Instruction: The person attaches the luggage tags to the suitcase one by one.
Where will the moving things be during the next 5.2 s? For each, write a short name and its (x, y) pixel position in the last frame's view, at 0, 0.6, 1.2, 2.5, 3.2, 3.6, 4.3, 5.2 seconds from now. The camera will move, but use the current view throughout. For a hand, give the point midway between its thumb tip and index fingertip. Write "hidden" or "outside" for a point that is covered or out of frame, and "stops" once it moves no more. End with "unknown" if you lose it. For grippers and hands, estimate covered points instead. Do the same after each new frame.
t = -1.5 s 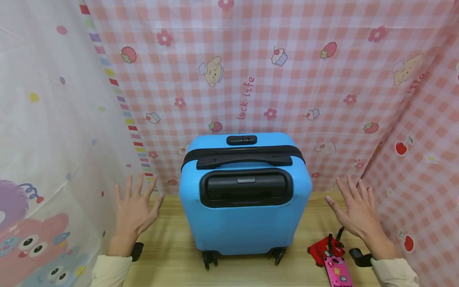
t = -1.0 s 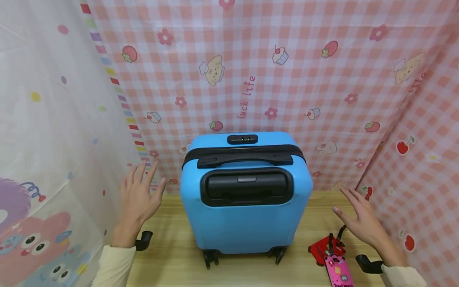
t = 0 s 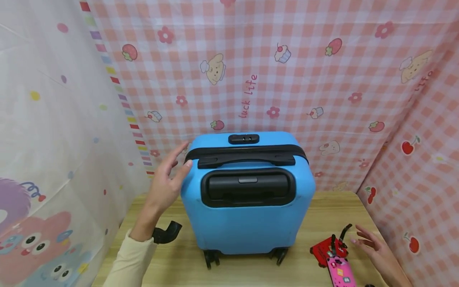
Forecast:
pink luggage tag: (341, 273) (341, 273) (341, 273) (340, 269) (339, 269) (339, 268) (338, 257) (336, 236)
left hand: (191, 152) (202, 154) (203, 156) stops
right hand: (347, 226) (341, 240) (334, 251) (326, 254) (326, 250) (326, 246) (329, 231) (333, 210)

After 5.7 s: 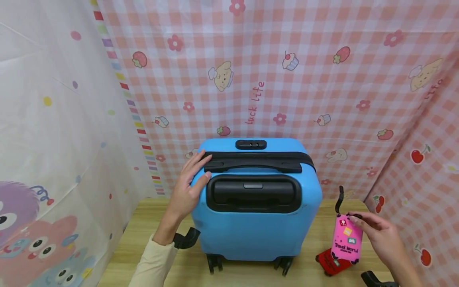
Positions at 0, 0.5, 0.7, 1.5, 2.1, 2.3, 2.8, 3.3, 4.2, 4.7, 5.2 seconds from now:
pink luggage tag: (347, 238) (349, 232) (348, 229) (345, 216) (336, 210) (327, 209) (308, 213) (299, 220) (286, 223) (280, 219) (274, 211)
right hand: (344, 210) (346, 204) (345, 202) (343, 188) (333, 182) (323, 180) (301, 183) (290, 188) (270, 186) (263, 183) (260, 176)

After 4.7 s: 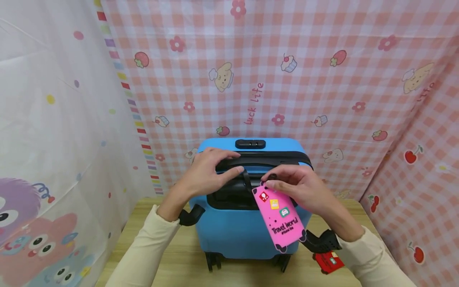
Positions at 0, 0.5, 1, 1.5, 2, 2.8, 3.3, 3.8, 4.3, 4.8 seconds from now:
pink luggage tag: (279, 216) (273, 208) (269, 198) (270, 196) (264, 200) (260, 201) (259, 202) (258, 203) (255, 200) (251, 197)
left hand: (240, 162) (245, 164) (244, 163) (243, 162) (242, 163) (242, 157) (241, 155) (239, 150) stops
right hand: (263, 181) (260, 174) (255, 168) (257, 165) (255, 168) (252, 169) (251, 171) (251, 173) (249, 172) (246, 171)

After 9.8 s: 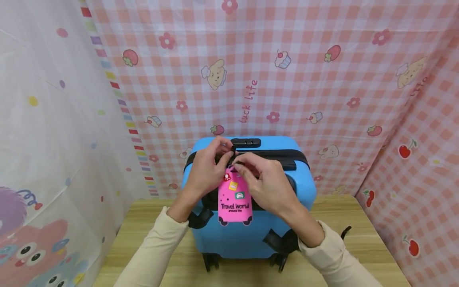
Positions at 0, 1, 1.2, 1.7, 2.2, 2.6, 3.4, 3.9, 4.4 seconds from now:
right hand: (232, 165) (231, 161) (231, 159) (230, 154) stops

